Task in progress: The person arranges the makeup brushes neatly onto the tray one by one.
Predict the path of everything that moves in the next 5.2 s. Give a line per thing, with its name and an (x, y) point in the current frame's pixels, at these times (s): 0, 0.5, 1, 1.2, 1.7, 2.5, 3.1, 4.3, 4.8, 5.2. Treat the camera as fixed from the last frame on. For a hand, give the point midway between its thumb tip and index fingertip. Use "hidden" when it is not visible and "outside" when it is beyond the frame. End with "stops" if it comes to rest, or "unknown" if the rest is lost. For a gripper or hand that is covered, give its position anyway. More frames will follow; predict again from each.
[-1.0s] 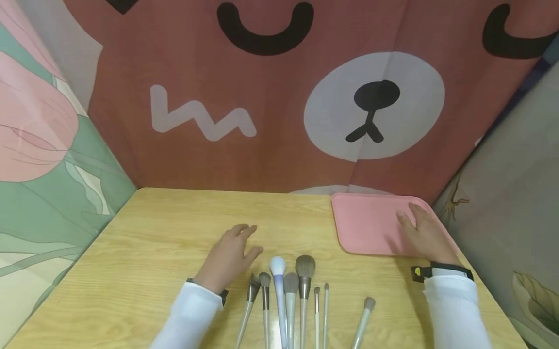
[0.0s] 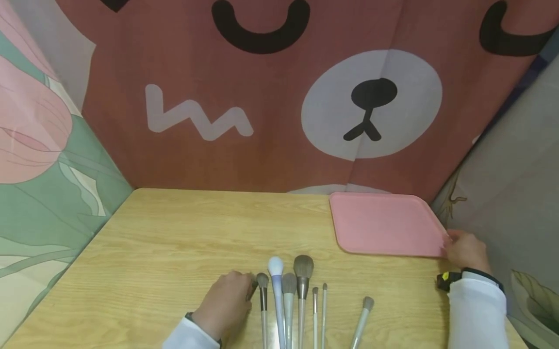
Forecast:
pink tray: (388, 224) (385, 226) (381, 226) (378, 225) (369, 226) (348, 224) (336, 223) (321, 222) (317, 222) (312, 222)
angled dark-bristled makeup brush: (253, 285) (241, 279) (238, 274) stops
left hand: (250, 302) (233, 286) (230, 282) stops
right hand: (452, 237) (452, 246) (446, 248) (443, 247) (435, 246) (412, 240) (399, 238) (381, 238) (376, 237) (371, 237)

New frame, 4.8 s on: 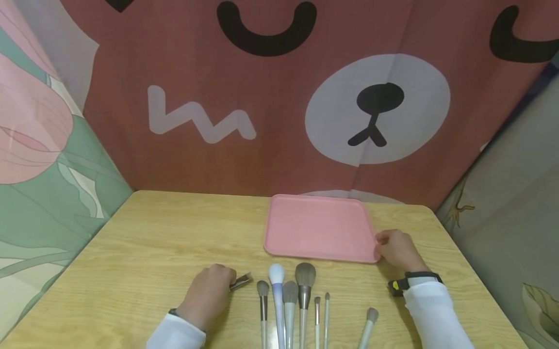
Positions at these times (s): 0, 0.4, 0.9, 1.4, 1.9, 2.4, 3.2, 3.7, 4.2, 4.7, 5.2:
pink tray: (320, 228) (315, 228) (308, 229) (301, 229) stops
angled dark-bristled makeup brush: (237, 284) (236, 284) (236, 285) (236, 285) (237, 285) (254, 256) (271, 215) (263, 212) stops
left hand: (230, 288) (229, 288) (228, 289) (229, 289) (230, 289) (253, 264) (271, 218) (260, 221) (262, 223) (260, 219) (260, 217)
right hand: (381, 245) (376, 245) (368, 244) (360, 245) stops

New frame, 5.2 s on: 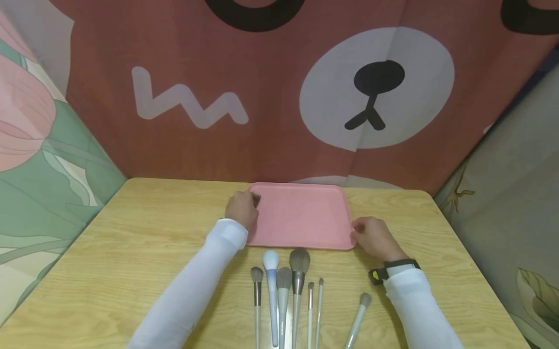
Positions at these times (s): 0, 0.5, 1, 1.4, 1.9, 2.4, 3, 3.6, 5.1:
angled dark-bristled makeup brush: (256, 201) (255, 201) (255, 202) (250, 212) stops
small round gray makeup brush: (258, 306) (258, 306) (258, 306) (258, 306) (258, 306) (258, 306) (257, 303) (246, 276) (241, 263)
left hand: (255, 205) (254, 207) (257, 212) (257, 216) (256, 233) (257, 266) (261, 304) (241, 285) (232, 268)

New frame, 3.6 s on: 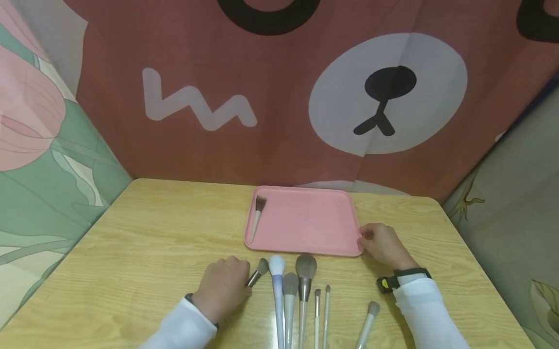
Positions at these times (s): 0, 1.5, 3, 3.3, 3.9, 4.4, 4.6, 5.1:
small round gray makeup brush: (252, 280) (246, 267) (247, 267) (247, 267) (266, 240) (278, 212) (277, 211) (275, 204)
left hand: (247, 290) (238, 272) (237, 273) (240, 272) (267, 244) (278, 219) (275, 217) (274, 208)

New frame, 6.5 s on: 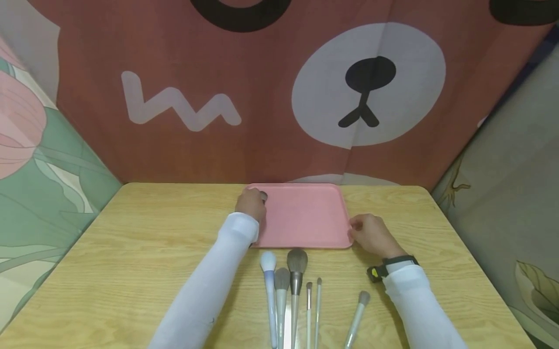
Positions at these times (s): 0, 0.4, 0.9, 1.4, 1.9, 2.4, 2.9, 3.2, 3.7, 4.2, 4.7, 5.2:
small round gray makeup brush: (263, 199) (264, 199) (263, 201) (259, 216) stops
pale blue makeup brush with white bristles: (270, 291) (270, 291) (270, 291) (270, 291) (270, 291) (270, 291) (270, 291) (270, 291) (271, 292) (264, 291) (259, 287) (257, 276)
left hand: (262, 205) (266, 204) (263, 206) (263, 212) (262, 218) (258, 221) (263, 247) (268, 266) (272, 283) (265, 284) (259, 283) (251, 282)
right hand: (352, 228) (353, 228) (353, 229) (353, 229) (354, 230) (356, 241) stops

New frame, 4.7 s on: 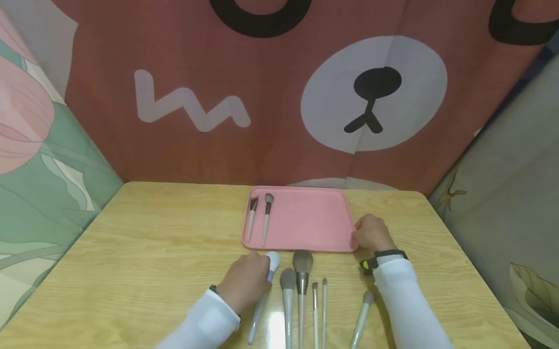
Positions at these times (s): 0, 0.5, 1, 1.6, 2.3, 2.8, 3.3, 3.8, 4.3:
pale blue makeup brush with white bristles: (266, 287) (263, 276) (259, 276) stops
left hand: (267, 282) (259, 281) (252, 282) stops

